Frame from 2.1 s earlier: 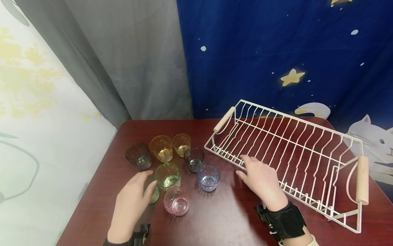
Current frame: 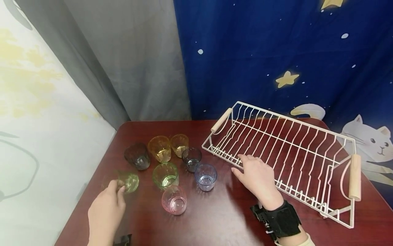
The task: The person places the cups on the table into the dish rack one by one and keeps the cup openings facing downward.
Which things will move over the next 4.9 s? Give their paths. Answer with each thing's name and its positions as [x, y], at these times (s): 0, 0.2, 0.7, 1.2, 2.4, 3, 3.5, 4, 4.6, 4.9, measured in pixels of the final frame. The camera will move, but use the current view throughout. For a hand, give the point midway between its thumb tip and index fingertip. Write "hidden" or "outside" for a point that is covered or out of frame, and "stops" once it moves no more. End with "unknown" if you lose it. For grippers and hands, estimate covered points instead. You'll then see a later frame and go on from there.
small green glass cup: [125, 181] [129, 177] [154, 168] [185, 174] [201, 172] [221, 139] [233, 123] [241, 118] stops
left hand: [126, 187] [128, 184] [151, 176] [182, 182] [194, 185] [184, 191] [183, 201] [185, 206] stops
right hand: [239, 162] [239, 162] [234, 158] [210, 173] [211, 167] [226, 131] [236, 114] [243, 111] stops

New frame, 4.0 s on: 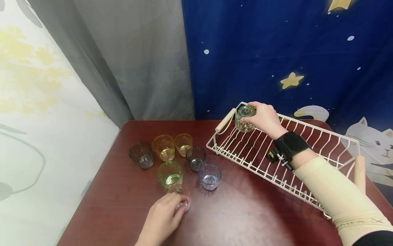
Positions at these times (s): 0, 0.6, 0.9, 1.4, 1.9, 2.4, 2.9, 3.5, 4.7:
pink glass cup: [181, 201] [181, 201] [181, 201] [181, 201] [181, 201] [181, 201] [179, 201] [182, 197] [200, 171]
left hand: [190, 204] [190, 207] [190, 205] [189, 205] [190, 205] [190, 207] [188, 203] [188, 198] [194, 178]
right hand: [248, 111] [249, 113] [247, 113] [248, 115] [248, 115] [251, 111] [250, 107] [244, 110] [218, 162]

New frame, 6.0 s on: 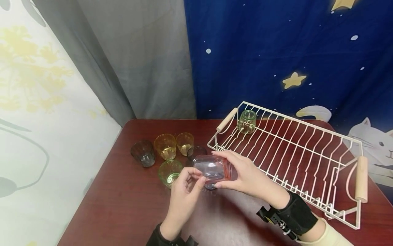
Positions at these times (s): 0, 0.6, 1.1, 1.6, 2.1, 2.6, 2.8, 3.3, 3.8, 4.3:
pink glass cup: [212, 169] [214, 159] [237, 129] [258, 120] [269, 123] [268, 127] stops
left hand: [207, 176] [204, 175] [187, 175] [183, 179] [183, 181] [183, 181] [182, 181] [182, 181] stops
right hand: [217, 169] [219, 156] [239, 125] [259, 114] [269, 116] [270, 121] [268, 123] [268, 123] [269, 123] [269, 116]

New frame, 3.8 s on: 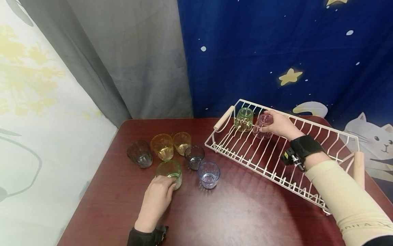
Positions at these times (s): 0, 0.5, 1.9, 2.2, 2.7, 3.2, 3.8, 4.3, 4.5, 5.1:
large green glass cup: [170, 174] [167, 175] [175, 162] [187, 165] [197, 168] [200, 169] [204, 165] [204, 159] [204, 158] [221, 139]
left hand: [179, 183] [177, 182] [174, 169] [181, 171] [188, 174] [192, 175] [195, 173] [196, 172] [196, 172] [206, 176]
right hand: [266, 120] [266, 114] [222, 143] [213, 155] [209, 167] [212, 168] [217, 164] [215, 156] [213, 154] [227, 134]

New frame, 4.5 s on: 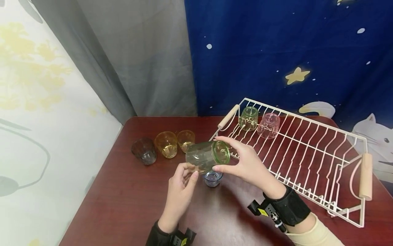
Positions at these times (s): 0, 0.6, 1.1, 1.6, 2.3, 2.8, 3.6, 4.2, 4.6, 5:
large green glass cup: [208, 156] [222, 137] [244, 126] [265, 121] [286, 126] [292, 130] [294, 134] [291, 135] stops
left hand: [199, 170] [209, 175] [213, 179] [216, 181] stops
right hand: [217, 152] [231, 133] [250, 119] [271, 113] [293, 112] [298, 116] [299, 121] [298, 125] stops

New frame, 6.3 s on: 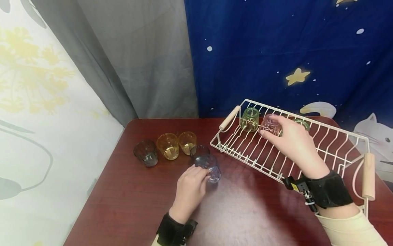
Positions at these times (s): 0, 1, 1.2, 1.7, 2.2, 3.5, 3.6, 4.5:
blue glass cup: [209, 169] [209, 164] [212, 165] [216, 165] [217, 164] [227, 156] [232, 153] [280, 134]
left hand: [213, 174] [207, 169] [208, 171] [211, 171] [212, 171] [214, 172] [212, 172] [173, 156]
right hand: [268, 123] [230, 158] [227, 162] [227, 165] [227, 163] [235, 152] [239, 148] [288, 127]

